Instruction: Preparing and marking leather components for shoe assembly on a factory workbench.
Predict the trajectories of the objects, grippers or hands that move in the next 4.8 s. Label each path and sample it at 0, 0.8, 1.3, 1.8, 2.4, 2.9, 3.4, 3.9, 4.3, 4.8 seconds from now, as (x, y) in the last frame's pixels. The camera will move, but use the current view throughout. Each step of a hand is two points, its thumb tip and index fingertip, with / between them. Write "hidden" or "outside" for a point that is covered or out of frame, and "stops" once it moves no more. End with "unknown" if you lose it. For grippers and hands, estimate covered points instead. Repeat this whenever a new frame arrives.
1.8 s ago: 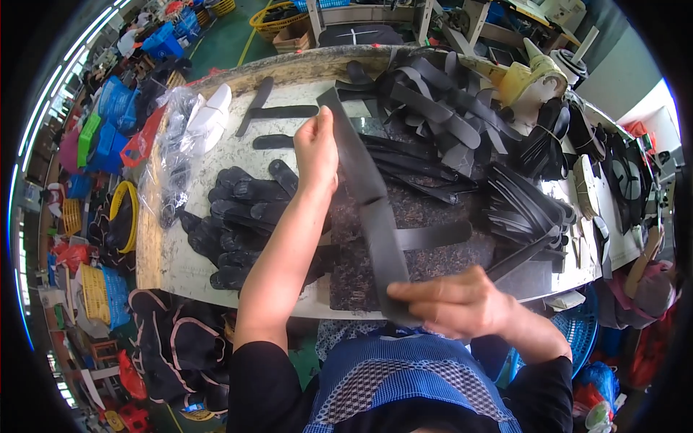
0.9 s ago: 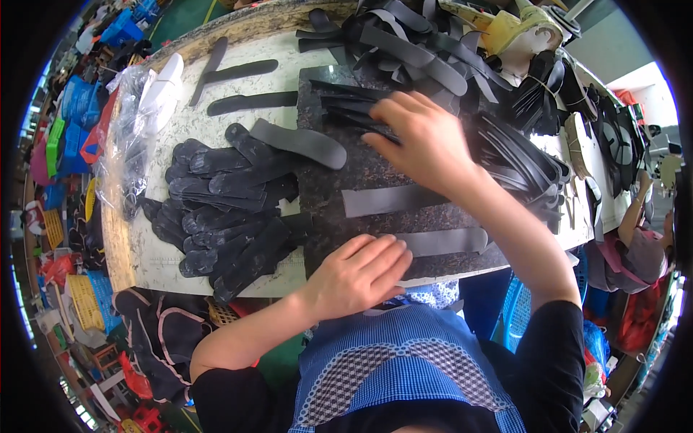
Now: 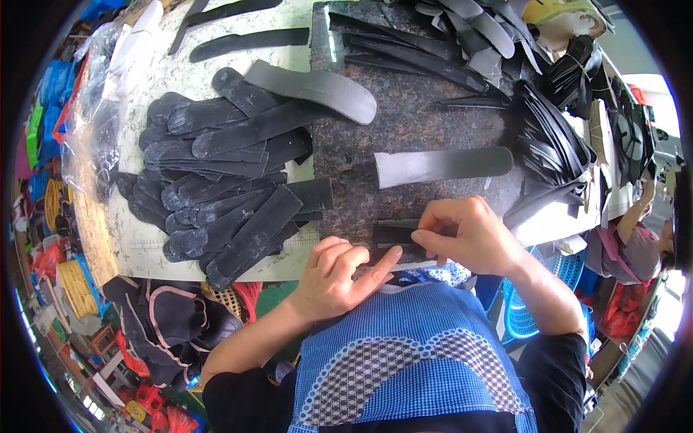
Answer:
grey leather strip: (412, 224) (430, 222) (461, 237) (529, 212) stops
grey leather strip: (314, 89) (314, 89) (314, 89) (314, 89) (314, 89) (314, 89) (314, 89) (314, 89) (445, 151) (409, 190)
grey leather strip: (444, 166) (444, 166) (444, 166) (464, 187) (432, 200) (422, 202) (435, 187) (435, 195) (540, 177) (540, 177)
narrow black strip: (403, 236) (429, 232) (473, 236) (541, 210) stops
narrow black strip: (474, 103) (474, 103) (474, 103) (462, 104) (459, 173) (405, 211) (432, 198) (434, 195) (540, 177) (540, 177)
left hand: (379, 269)/(397, 254) (380, 267)/(392, 250) (422, 272)/(431, 232) (405, 265)/(405, 221) (411, 268)/(412, 232) (379, 265)/(388, 236) (394, 265)/(394, 232) (356, 168)/(370, 148) (409, 150)/(429, 131) (393, 251)/(391, 212)
right hand: (421, 236)/(427, 240) (450, 233)/(466, 229) (483, 237)/(496, 233) (486, 108)/(488, 97) (461, 192)/(462, 192) (398, 224)/(408, 222) (478, 179)/(480, 182) (493, 183)/(512, 176) (530, 98)/(535, 97) (392, 35)/(404, 27)

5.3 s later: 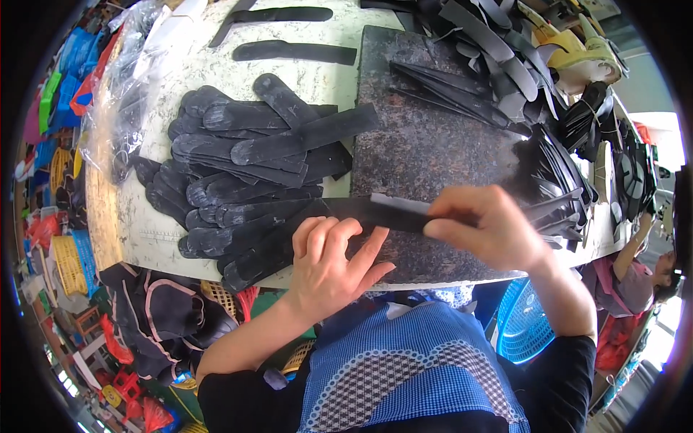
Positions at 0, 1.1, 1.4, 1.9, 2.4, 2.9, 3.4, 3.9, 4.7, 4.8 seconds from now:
grey leather strip: (417, 206) (444, 210) (467, 216) (540, 206) stops
grey leather strip: hidden (509, 54) (509, 54) (513, 39) (452, 219) (432, 219) (403, 210) (424, 211) (448, 216) (449, 216)
narrow black strip: (409, 221) (439, 220) (459, 217) (529, 211) stops
narrow black strip: hidden hidden hidden hidden hidden (510, 37) (398, 221) (421, 223) (445, 225) (448, 223)
left hand: (388, 264)/(385, 226) (387, 253)/(401, 215) (405, 161)/(405, 150) (424, 90)/(429, 70) (423, 226)/(431, 208) (411, 284)/(422, 251) (383, 268)/(389, 238) (381, 256)/(386, 239) (405, 254)/(433, 226) (413, 253)/(443, 225)
right hand: (435, 226)/(437, 220) (474, 225)/(479, 230) (514, 236)/(525, 236) (513, 69)/(521, 56) (464, 154)/(468, 141) (513, 45)/(497, 52) (413, 226)/(419, 224) (459, 227)/(474, 227) (477, 229)/(485, 231) (474, 226)/(485, 228)

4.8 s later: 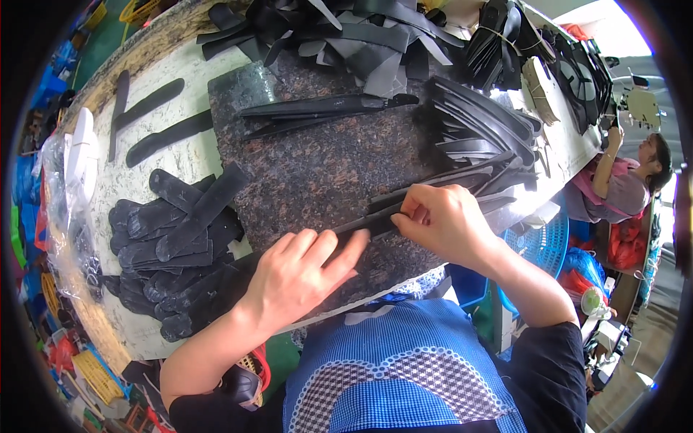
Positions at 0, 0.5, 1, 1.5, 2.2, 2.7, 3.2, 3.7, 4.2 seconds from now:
grey leather strip: (366, 221) (440, 194) stops
grey leather strip: hidden hidden hidden hidden hidden (370, 85) (368, 128) (364, 264) (347, 273)
narrow black strip: (370, 227) (440, 191) stops
tangle of grey leather strips: (357, 38) (357, 38) (317, 10) (328, 6) (374, 16) (379, 24) (359, 13) (339, 33) (339, 33)
left hand: (345, 271)/(358, 236) (282, 132)/(290, 106) (278, 129)/(264, 102) (288, 38)/(274, 25) (338, 45)/(337, 34) (342, 49)/(333, 43) outside (339, 279)/(335, 244) (357, 311)/(349, 287)
right hand: (399, 219)/(414, 214) (496, 165)/(517, 160) (334, 20)/outside (364, 14)/(363, 4) (366, 123)/(357, 102) (360, 147)/(357, 119) (410, 193)/(403, 173) (418, 253)/(392, 244) (285, 117)/(284, 113)

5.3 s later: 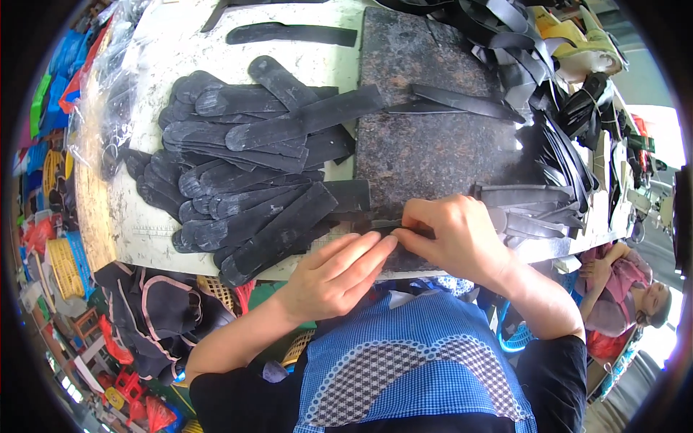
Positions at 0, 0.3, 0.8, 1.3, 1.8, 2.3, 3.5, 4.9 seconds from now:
grey leather strip: (388, 225) (434, 218) (439, 219) (511, 192) stops
grey leather strip: hidden hidden hidden hidden (482, 34) (457, 233) (389, 229) (483, 229)
narrow black strip: (392, 233) (433, 228) (436, 228) (511, 190) stops
narrow black strip: (463, 103) (463, 103) (463, 103) (463, 103) (463, 103) (463, 103) (391, 240) (482, 229)
bundle of off-white half-round pieces: (602, 162) (602, 162) (602, 162) (602, 162) (602, 162) (602, 162) (602, 162) (587, 182)
left hand: (371, 266)/(382, 252) (376, 261)/(378, 252) (404, 258)/(414, 232) (409, 102)/(409, 98) (436, 76)/(452, 21) (382, 252)/(404, 234) (370, 268)/(384, 252) (396, 270)/(435, 231)
right hand: (402, 234)/(417, 226) (481, 231)/(483, 235) (471, 230)/(485, 233) (538, 148)/(556, 153) (487, 52)/(486, 39) (472, 238)/(469, 219) (402, 240)/(411, 235) (581, 192)/(594, 190)

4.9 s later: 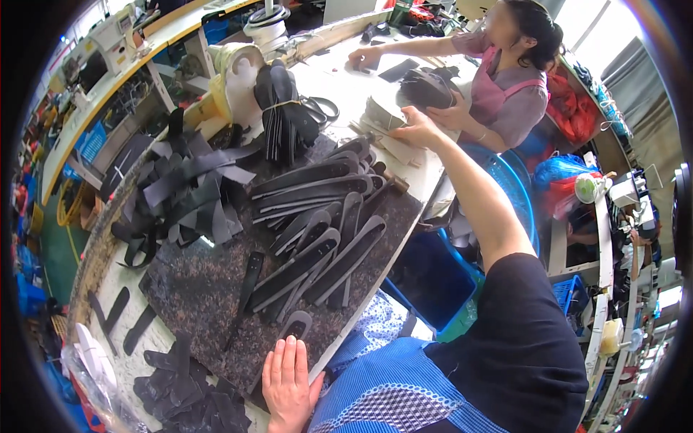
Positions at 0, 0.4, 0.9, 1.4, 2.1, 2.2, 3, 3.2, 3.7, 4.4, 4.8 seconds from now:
grey leather strip: (295, 330) (290, 346) (290, 346) (290, 346) (290, 346) (290, 346) (290, 346) (290, 346) (290, 346) (290, 346) hidden
narrow black strip: (295, 330) (290, 346) (290, 346) (290, 346) (290, 346) (290, 346) (290, 346) (290, 346) (290, 346) (290, 346) hidden
bundle of off-white half-round pieces: (387, 119) (409, 112) (392, 137) (385, 110) (432, 139) (447, 161) (433, 157) (431, 159) (451, 148) (483, 161) (435, 184)
left hand: (321, 376)/(298, 344) (299, 364)/(282, 337) (274, 340)/(274, 316) (284, 259)/(294, 231) (404, 165)/(397, 131) (415, 185)/(405, 154) (415, 185)/(403, 153) (416, 182)/(402, 156) (417, 167)/(416, 139) (402, 158)/(436, 148) (366, 178)/(411, 173)
right hand: (392, 133)/(403, 110) (421, 101)/(397, 121) (377, 147)/(390, 149) (388, 153)/(394, 112) (431, 158)/(428, 126) (442, 176)/(439, 141) (432, 161)/(438, 160) (431, 153)/(431, 154) (479, 143)/(476, 143) (509, 153)/(479, 134) (428, 190)/(429, 177)

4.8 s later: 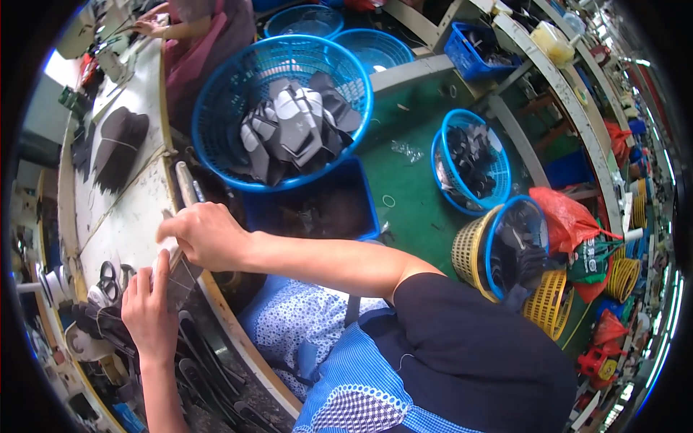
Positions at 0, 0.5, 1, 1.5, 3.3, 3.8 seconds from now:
bundle of off-white half-round pieces: (166, 247) (297, 268) (451, 232) (455, 204) hidden hidden
left hand: (156, 298)/(159, 251) (269, 286)/(274, 246) (316, 239)/(317, 212) (200, 300)/(186, 270) (311, 418)/(294, 424) outside
right hand: (178, 243)/(165, 236) (319, 283)/(294, 232) (459, 227)/(450, 230) (453, 209)/(454, 209) (291, 381)/(287, 385) (226, 431)/outside

